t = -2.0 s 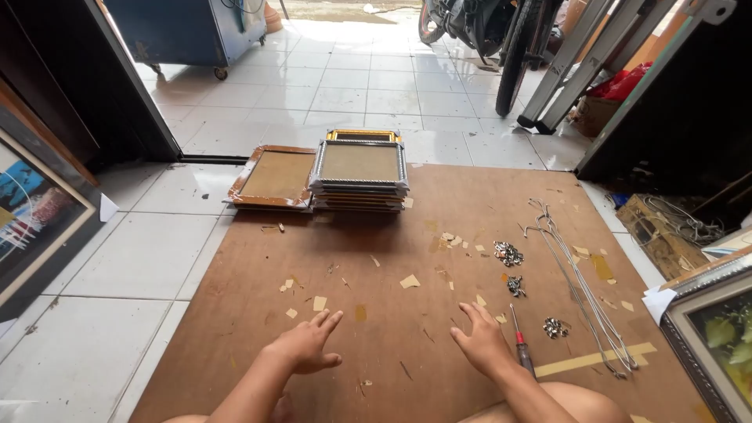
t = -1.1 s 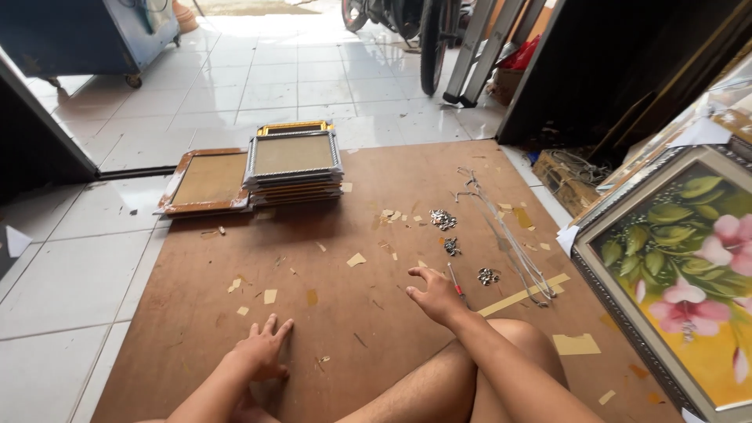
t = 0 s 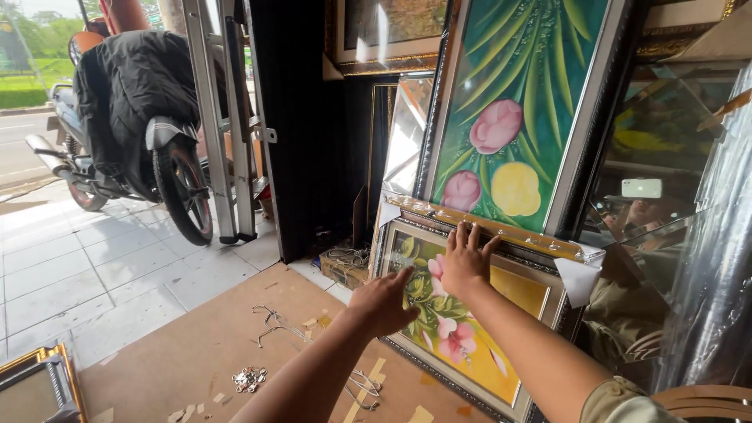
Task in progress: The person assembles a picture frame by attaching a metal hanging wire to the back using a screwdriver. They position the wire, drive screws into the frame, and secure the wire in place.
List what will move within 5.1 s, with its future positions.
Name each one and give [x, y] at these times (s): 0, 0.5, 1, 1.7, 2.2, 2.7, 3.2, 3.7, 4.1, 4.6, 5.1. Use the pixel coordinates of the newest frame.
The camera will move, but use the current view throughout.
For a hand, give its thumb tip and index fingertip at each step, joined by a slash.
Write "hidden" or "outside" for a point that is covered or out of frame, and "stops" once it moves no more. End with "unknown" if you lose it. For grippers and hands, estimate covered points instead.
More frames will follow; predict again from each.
framed pink flower painting with yellow-taped back: [468, 311] [451, 321] [404, 310] outside outside outside outside stops
left hand: [419, 312]/[415, 268] [383, 322]/[380, 282] [273, 386]/[281, 328] outside outside outside outside outside outside outside outside
right hand: [447, 260]/[454, 233] [422, 268]/[433, 253] [337, 274]/[344, 252] outside outside outside outside outside outside outside outside

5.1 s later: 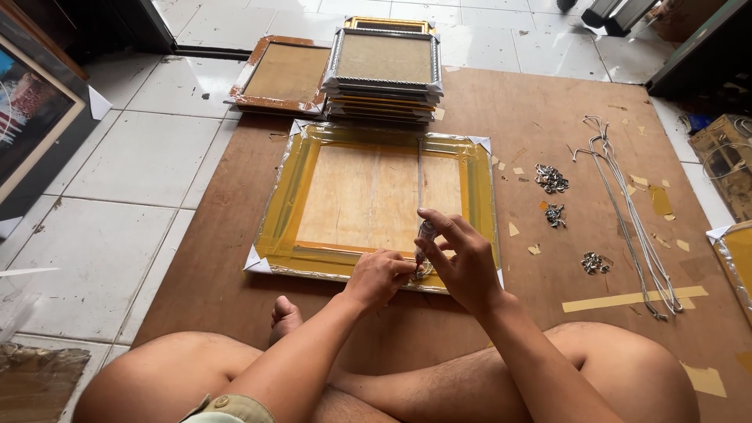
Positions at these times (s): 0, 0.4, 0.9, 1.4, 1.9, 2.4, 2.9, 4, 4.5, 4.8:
screwdriver with red collar: [423, 242] [423, 244] [420, 244] [421, 252] [412, 262] [419, 260] [413, 267] [411, 265] [412, 273] [413, 275]
left hand: [411, 275]/[415, 276] [410, 273]/[416, 274] [407, 275]/[414, 275] [407, 285]/[410, 276] [408, 287]/[409, 257] [409, 287]/[413, 274] stops
right hand: [418, 241]/[420, 211] [417, 242]/[418, 211] [416, 244]/[416, 214] [404, 222]/[436, 233] [404, 263]/[406, 261] [387, 228]/[429, 228] [408, 261]/[404, 246] [408, 258]/[408, 254] [391, 279]/[385, 219] [401, 243]/[414, 248]

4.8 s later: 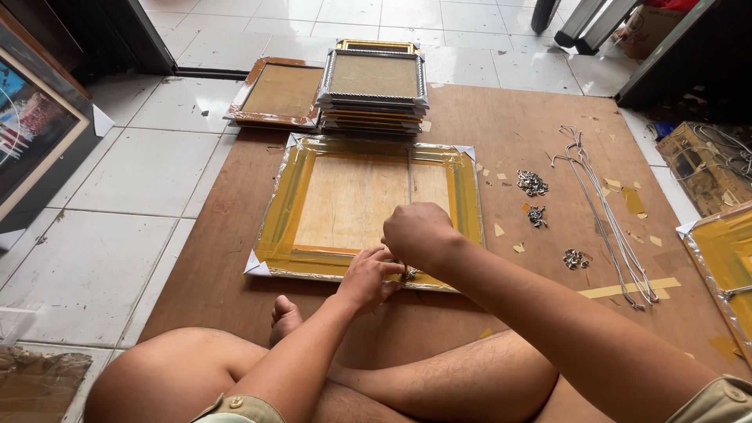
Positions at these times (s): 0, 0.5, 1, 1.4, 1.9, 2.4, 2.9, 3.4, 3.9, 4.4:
screwdriver with red collar: [405, 268] [406, 253] stops
right hand: [393, 239]/[405, 243] [404, 252]/[398, 256] [401, 244]/[412, 243] [412, 250]/[397, 259] [403, 251]/[415, 240] [402, 262]/[372, 239] [404, 236]/[412, 243] [407, 250]/[394, 261] [403, 247]/[414, 240] [404, 259]/[399, 254]

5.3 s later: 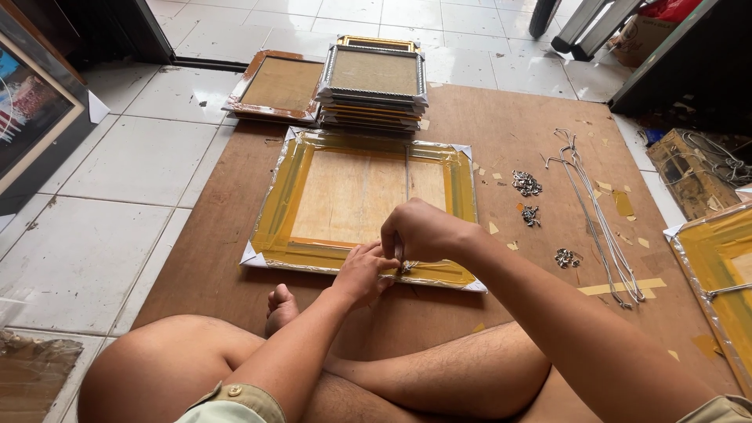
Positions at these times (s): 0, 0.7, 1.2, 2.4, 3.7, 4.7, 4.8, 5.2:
right hand: [394, 258]/[389, 260] [391, 229]/[410, 233] [403, 251]/[386, 221] [392, 221]/[415, 215] [402, 242]/[407, 241] [401, 250]/[402, 244] [398, 252]/[395, 250] [375, 232]/[402, 218]

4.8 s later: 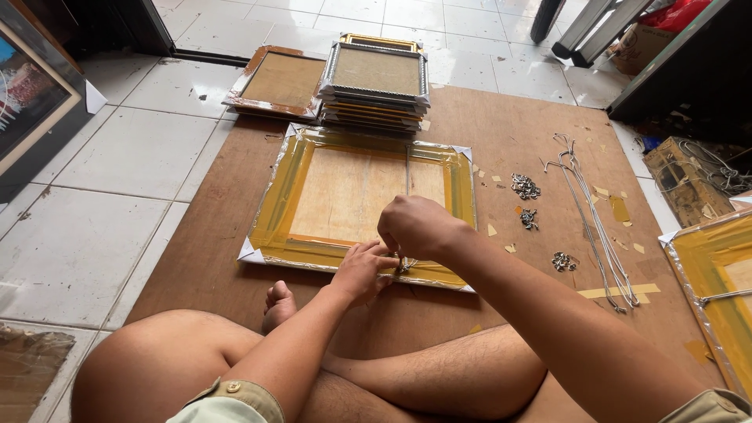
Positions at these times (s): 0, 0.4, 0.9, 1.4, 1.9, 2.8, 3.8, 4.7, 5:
screwdriver with red collar: [401, 256] [403, 260] [400, 257] [405, 258] [401, 256] [407, 252] [463, 202] [407, 240] [420, 231]
left hand: [391, 282]/[402, 266] [391, 282]/[401, 267] [391, 281]/[401, 266] [390, 281]/[402, 266] [392, 281]/[402, 266] [390, 281]/[401, 266] [393, 262]/[394, 256] [395, 272]/[391, 266] [399, 263]/[398, 255]
right hand: [398, 252]/[396, 250] [375, 231]/[403, 218] [402, 253]/[400, 249] [382, 225]/[413, 233] [398, 250]/[393, 234] [409, 250]/[418, 238] [482, 207]/[475, 216] [405, 261]/[408, 258] [405, 251]/[404, 248]

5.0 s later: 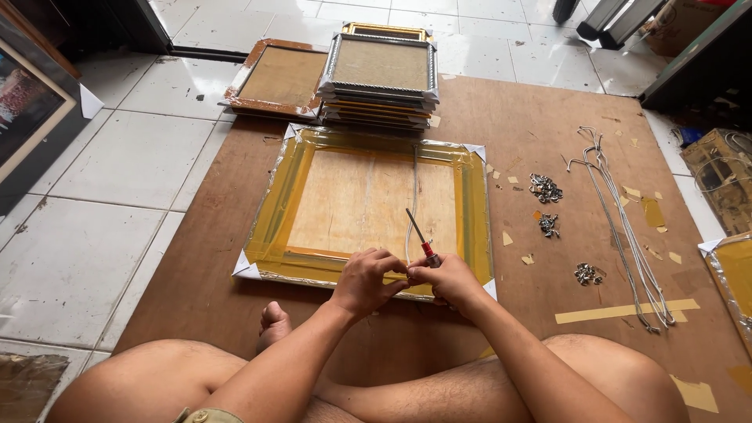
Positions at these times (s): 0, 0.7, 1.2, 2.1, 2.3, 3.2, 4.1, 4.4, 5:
framed pink flower painting with yellow-taped back: [374, 208] [374, 208] [374, 208] [374, 208] [374, 208] [374, 208] [378, 211] [379, 212] [375, 230]
screwdriver with red collar: [428, 250] [427, 249] [425, 251] [589, 203] [584, 210] [568, 203] [515, 214] [515, 201] [514, 221]
grey hanging cord: [411, 219] [413, 218] [412, 217] [419, 216] [422, 212] [416, 218] [407, 227] [409, 226] [405, 245]
left hand: [406, 283]/[404, 274] [404, 280]/[406, 275] [404, 278]/[405, 274] [400, 270]/[401, 268] [403, 266]/[401, 267] [406, 264]/[401, 259] [281, 195]/[252, 189] [281, 199]/[246, 188] [276, 206]/[245, 207]
right hand: [411, 273]/[410, 268] [409, 279]/[410, 268] [409, 279]/[408, 270] [561, 221]/[563, 215] [563, 222]/[561, 225] [555, 216]/[547, 218] [493, 220]/[492, 212] [494, 206]/[492, 199] [490, 224]/[487, 214]

